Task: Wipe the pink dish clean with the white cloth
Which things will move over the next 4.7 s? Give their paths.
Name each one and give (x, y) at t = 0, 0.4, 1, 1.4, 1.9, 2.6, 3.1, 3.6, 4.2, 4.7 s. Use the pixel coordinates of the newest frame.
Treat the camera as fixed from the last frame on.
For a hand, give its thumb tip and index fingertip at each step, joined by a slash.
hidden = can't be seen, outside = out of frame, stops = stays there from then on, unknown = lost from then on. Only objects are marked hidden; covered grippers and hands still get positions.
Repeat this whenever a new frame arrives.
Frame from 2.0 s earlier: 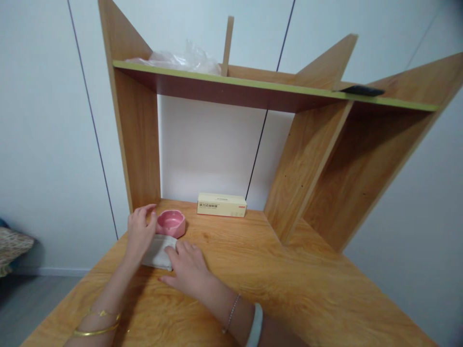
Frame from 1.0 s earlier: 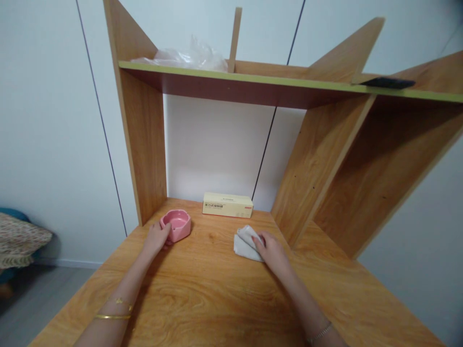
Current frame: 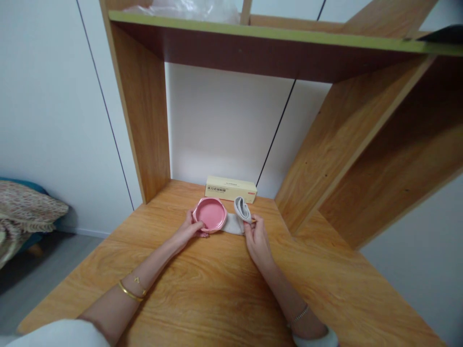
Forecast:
pink faceted dish: (211, 215) (215, 221) (218, 226) (219, 228) (219, 224) (217, 231) (218, 226) (216, 229) (220, 226) (217, 230)
white cloth: (239, 216) (236, 216) (235, 222) (237, 221) (236, 227) stops
left hand: (207, 226)/(200, 211) (212, 229)/(204, 212) (222, 239)/(213, 214) (220, 235)/(215, 215) (223, 239)/(215, 215) (219, 241)/(214, 215) (225, 243)/(215, 219) (215, 235)/(212, 219) (225, 246)/(215, 217) (217, 244)/(212, 219)
right hand: (246, 225)/(247, 219) (239, 230)/(235, 222) (231, 224)/(241, 213) (233, 223)/(243, 206) (236, 225)/(242, 209) (230, 228)/(238, 209) (234, 226)/(240, 209) stops

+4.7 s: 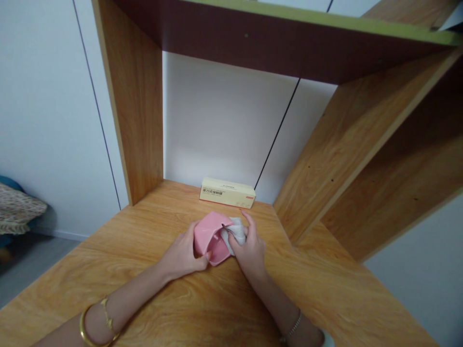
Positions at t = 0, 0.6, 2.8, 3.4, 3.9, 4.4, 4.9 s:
white cloth: (234, 234) (231, 241) (234, 239) (232, 244) (232, 245) (231, 244) (232, 240)
right hand: (232, 233)/(242, 213) (233, 236)/(240, 215) (232, 233)/(239, 216) (232, 234)/(237, 221) (234, 235)/(239, 216) stops

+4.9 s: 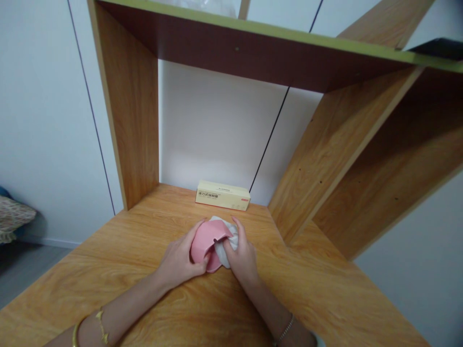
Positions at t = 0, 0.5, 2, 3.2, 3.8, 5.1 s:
pink faceted dish: (209, 245) (210, 236) (205, 235) (184, 219) (188, 220) (205, 229)
white cloth: (226, 242) hidden (230, 241) (217, 237) stops
left hand: (208, 256)/(203, 220) (211, 253)/(204, 222) (203, 233)/(198, 223) (180, 218)/(180, 220) (182, 218)/(183, 224) (201, 230)/(194, 215)

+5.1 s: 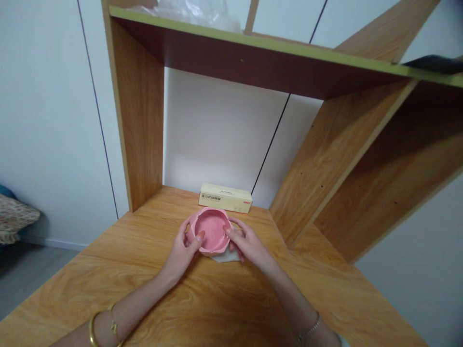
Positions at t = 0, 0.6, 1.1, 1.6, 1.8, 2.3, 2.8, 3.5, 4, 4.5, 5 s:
pink faceted dish: (211, 231) (271, 235) (272, 242) stops
white cloth: (226, 254) (226, 254) (226, 254) (217, 240) (217, 238) (229, 234) (292, 298) (296, 309) (317, 310) (298, 302) (274, 292)
left hand: (206, 233)/(199, 218) (196, 227)/(200, 224) (193, 229)/(197, 226) (194, 229)/(197, 228) (194, 229)/(197, 227) (193, 229)/(197, 229) (196, 232)/(199, 231) (196, 233)/(200, 232) (197, 234)/(201, 233) stops
right hand: (226, 229)/(224, 220) (285, 235)/(278, 228) (286, 239)/(280, 236) (215, 256)/(218, 242) (215, 258)/(211, 237) (241, 239)/(248, 231) (327, 314)/(327, 316) (347, 333)/(340, 313) (362, 301)/(361, 264) unknown

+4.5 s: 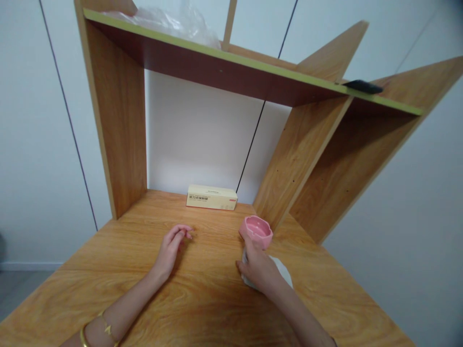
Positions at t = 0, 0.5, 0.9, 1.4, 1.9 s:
white cloth: (277, 280) (258, 274) (269, 271) (269, 271) (256, 271)

